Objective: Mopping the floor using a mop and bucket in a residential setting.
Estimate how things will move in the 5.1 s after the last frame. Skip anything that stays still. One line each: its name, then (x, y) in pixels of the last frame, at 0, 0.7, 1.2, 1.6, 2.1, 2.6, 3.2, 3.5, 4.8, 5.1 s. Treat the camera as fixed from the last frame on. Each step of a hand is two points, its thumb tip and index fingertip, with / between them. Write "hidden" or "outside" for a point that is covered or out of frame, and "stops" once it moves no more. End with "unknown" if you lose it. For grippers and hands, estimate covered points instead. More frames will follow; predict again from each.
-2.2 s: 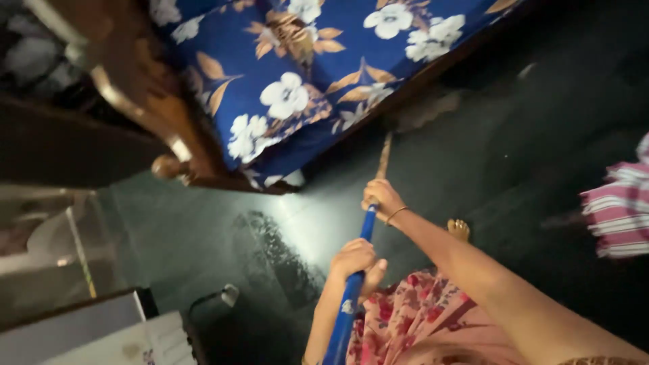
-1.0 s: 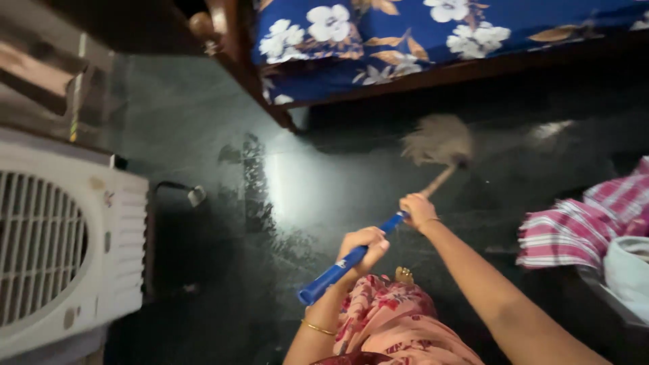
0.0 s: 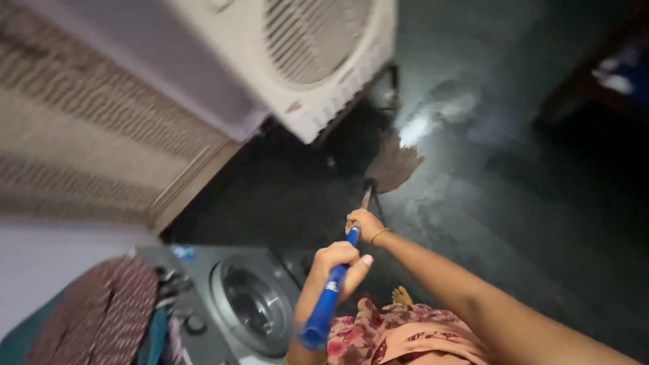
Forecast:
string mop with blue handle: (356, 229) (252, 186) (232, 156) (177, 119) (181, 127) (233, 168) (340, 196) (360, 226) outside outside
left hand: (370, 258)/(357, 266) (237, 182)/(237, 193) (215, 149)/(214, 158) (151, 103)/(151, 115) (131, 91)/(138, 106) (162, 147)/(172, 161) (310, 214)/(315, 215) (323, 244)/(337, 259) outside outside
right hand: (349, 231)/(352, 228) (266, 197)/(266, 195) (242, 162)/(249, 164) (202, 132)/(198, 126) (204, 149)/(208, 144) (247, 189)/(250, 187) (349, 201)/(351, 196) (370, 231)/(371, 227) outside (604, 270)/(595, 267)

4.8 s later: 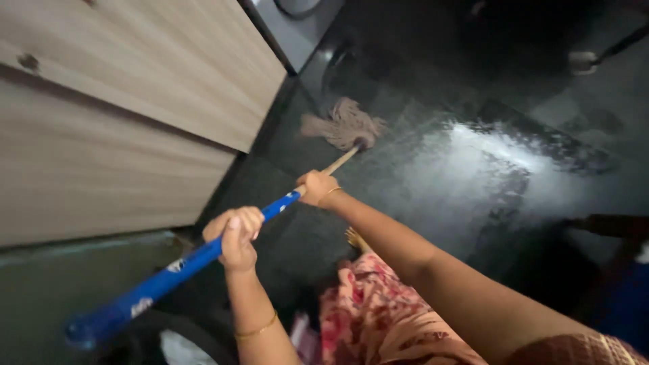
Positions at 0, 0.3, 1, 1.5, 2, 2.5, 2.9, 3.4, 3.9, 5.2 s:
string mop with blue handle: (297, 194) (451, 237) (328, 364) outside outside outside outside outside outside outside
dark plastic chair piled with clothes: (213, 350) (213, 350) (213, 350) (213, 350) (213, 350) (213, 350) (251, 354) (235, 282) (231, 278) (231, 278)
left hand: (241, 218)/(250, 234) (424, 267)/(430, 266) outside outside outside outside outside outside outside outside
right hand: (299, 198)/(301, 191) (445, 226)/(445, 223) (322, 329)/(330, 323) outside outside outside outside (297, 356)/(294, 359) outside outside

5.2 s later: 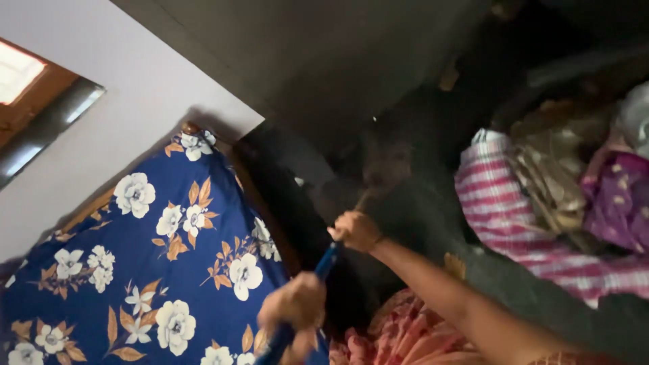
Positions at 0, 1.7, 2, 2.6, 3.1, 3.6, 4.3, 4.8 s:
string mop with blue handle: (334, 246) (461, 126) (461, 108) (547, 39) outside (536, 35) (371, 179) (436, 306)
left hand: (322, 304)/(313, 307) (462, 156)/(456, 165) (473, 107)/(456, 118) (632, 28)/(622, 14) outside (528, 31)/(530, 28) (339, 190)/(325, 217) outside
right hand: (331, 225)/(346, 224) (442, 133)/(449, 126) (442, 118)/(456, 117) (499, 63)/(501, 54) (500, 1)/outside (519, 46)/(525, 48) (356, 190)/(363, 177) (404, 272)/(413, 269)

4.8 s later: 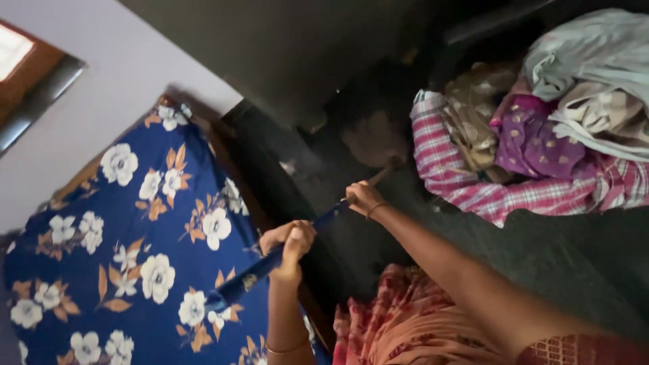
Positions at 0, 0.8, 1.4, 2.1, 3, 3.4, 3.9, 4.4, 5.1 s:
string mop with blue handle: (343, 204) outside outside outside outside outside outside outside outside
left hand: (295, 230)/(297, 253) outside outside outside outside unknown
right hand: (341, 202)/(349, 199) outside outside outside outside outside outside outside outside

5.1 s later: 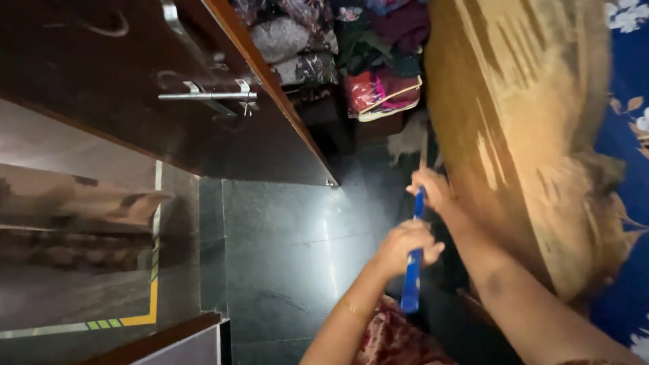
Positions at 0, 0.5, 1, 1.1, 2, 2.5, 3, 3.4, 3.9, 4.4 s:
string mop with blue handle: (420, 196) (395, 177) (356, 196) (351, 200) (327, 200) (342, 226) (335, 245) (294, 234) (262, 224) (218, 215)
dark brown wooden door with metal bolt: (152, 86) (152, 86) (152, 86) (152, 86) (140, 118) outside stops
left hand: (442, 247)/(422, 252) (407, 199)/(391, 205) (369, 205)/(346, 219) (372, 209)/(348, 225) (332, 175)/(328, 202) (347, 212)/(347, 224) (339, 269)/(322, 293) (310, 270)/(297, 291) (269, 270)/(253, 285) (204, 239)/(192, 260)
right hand: (408, 185)/(418, 187) (386, 180)/(394, 175) (352, 201)/(359, 197) (352, 203)/(343, 196) (261, 116)/(250, 77) (347, 223)/(336, 209) (326, 234)/(326, 233) (289, 224)/(287, 222) (269, 226)/(276, 224) (230, 227)/(237, 218)

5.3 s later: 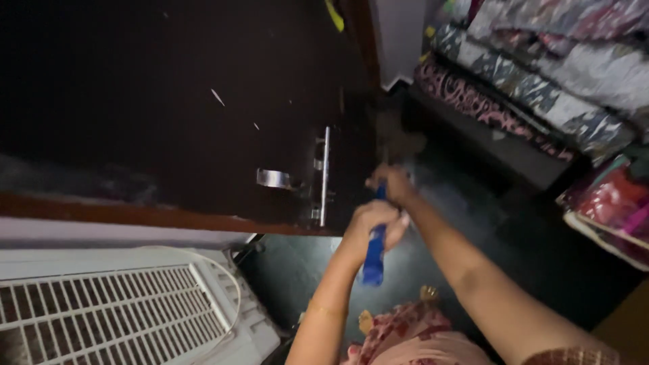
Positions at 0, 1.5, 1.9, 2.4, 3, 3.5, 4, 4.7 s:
string mop with blue handle: (381, 192) (400, 307) (380, 303) (380, 349) (364, 281) (328, 230) (290, 253) (326, 75)
left hand: (402, 218)/(383, 228) (340, 353)/(322, 334) (299, 349)/(294, 319) (321, 361)/(327, 336) (299, 260)/(311, 238) (270, 197)/(283, 180) (249, 206)/(257, 193) outside
right hand: (371, 177)/(374, 175) (401, 291)/(404, 282) (394, 279)/(398, 290) (387, 323)/(393, 327) (376, 269)/(385, 270) (351, 223)/(353, 227) (319, 262)/(316, 263) (350, 95)/(350, 101)

